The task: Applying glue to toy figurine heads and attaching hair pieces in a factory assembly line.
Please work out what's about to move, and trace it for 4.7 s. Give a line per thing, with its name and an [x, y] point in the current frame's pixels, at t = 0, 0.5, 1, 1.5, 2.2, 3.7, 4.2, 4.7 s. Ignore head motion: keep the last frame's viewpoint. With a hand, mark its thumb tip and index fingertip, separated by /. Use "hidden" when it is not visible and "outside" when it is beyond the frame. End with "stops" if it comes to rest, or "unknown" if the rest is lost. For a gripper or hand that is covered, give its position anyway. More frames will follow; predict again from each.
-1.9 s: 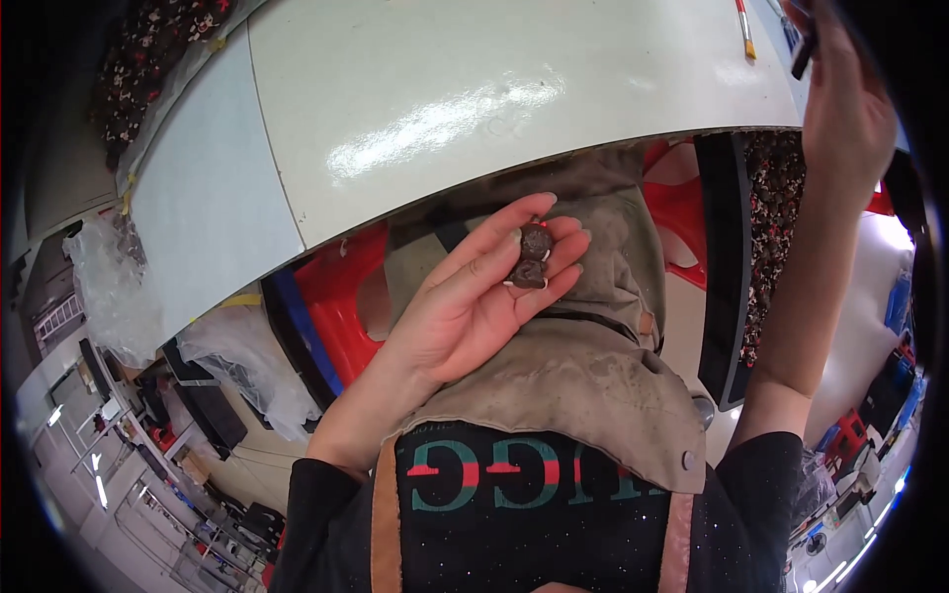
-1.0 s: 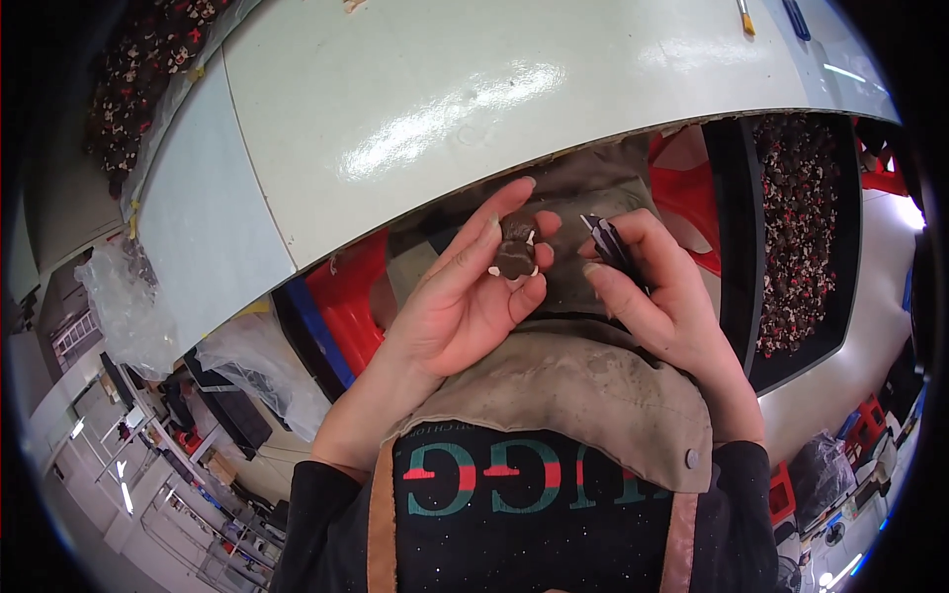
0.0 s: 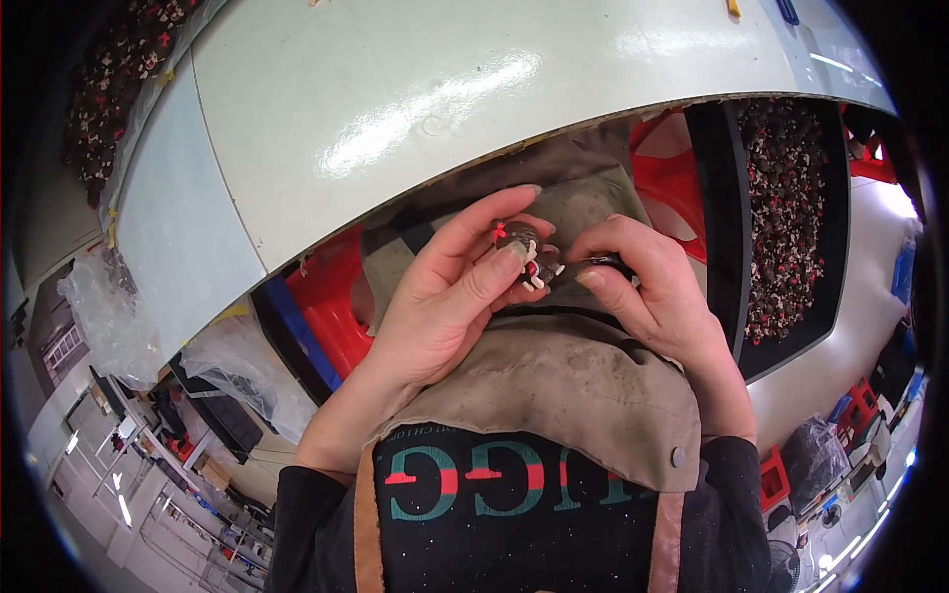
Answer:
small brown toy figurine with red bow: [529, 254] [523, 259] [530, 260] [538, 264] [540, 269] [550, 273] stops
dark craft knife: [605, 262] [592, 269] [581, 276] [582, 278] [581, 287] stops
left hand: [513, 250]/[524, 190] [512, 261]/[521, 189] [511, 253]/[526, 191] [523, 258]/[539, 199] [527, 260]/[543, 198] [543, 272]/[552, 207] stops
right hand: [585, 272]/[582, 250] [566, 286]/[583, 267] [551, 299]/[583, 269] [558, 305]/[598, 270] [559, 313]/[600, 272] [560, 315]/[598, 282] stops

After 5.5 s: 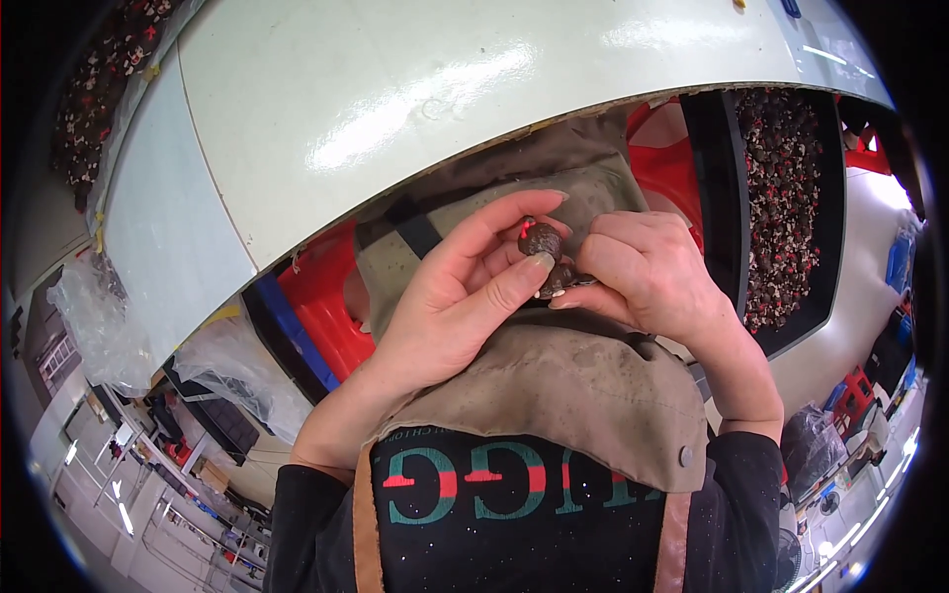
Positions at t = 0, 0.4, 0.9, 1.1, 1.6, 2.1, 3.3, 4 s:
small brown toy figurine with red bow: [549, 259] [549, 263] [549, 264] [549, 265] [549, 266] [551, 269] [568, 255] [563, 277]
dark craft knife: [586, 279] [588, 280] [588, 281] [589, 287] [590, 285] [592, 285] [644, 240] [605, 262]
left hand: [542, 263]/[551, 197] [543, 268]/[553, 201] [546, 267]/[556, 204] [546, 268]/[556, 206] [552, 267]/[559, 211] [555, 271]/[561, 216] [561, 285]/[568, 209] [576, 319]/[558, 241]
right hand: [559, 307]/[599, 270] [560, 307]/[603, 271] [564, 310]/[604, 271] [566, 312]/[606, 274] [569, 311]/[614, 274] [572, 311]/[624, 275] [600, 260]/[605, 231] [593, 276]/[605, 255]

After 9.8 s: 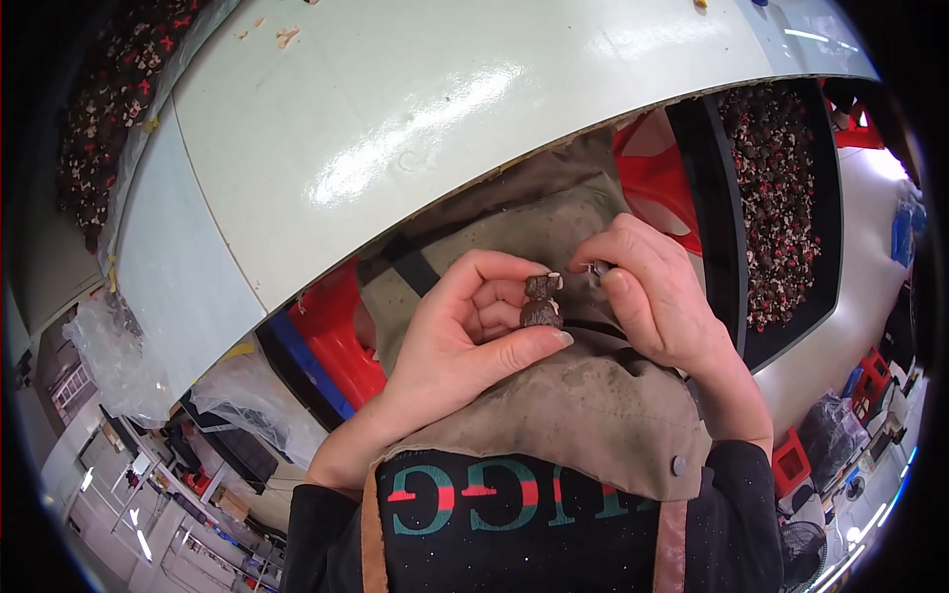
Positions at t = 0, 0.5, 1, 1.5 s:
right hand: [600, 276]/[590, 260] [594, 292]/[573, 268] [590, 289]/[568, 267] [591, 283]/[567, 262]

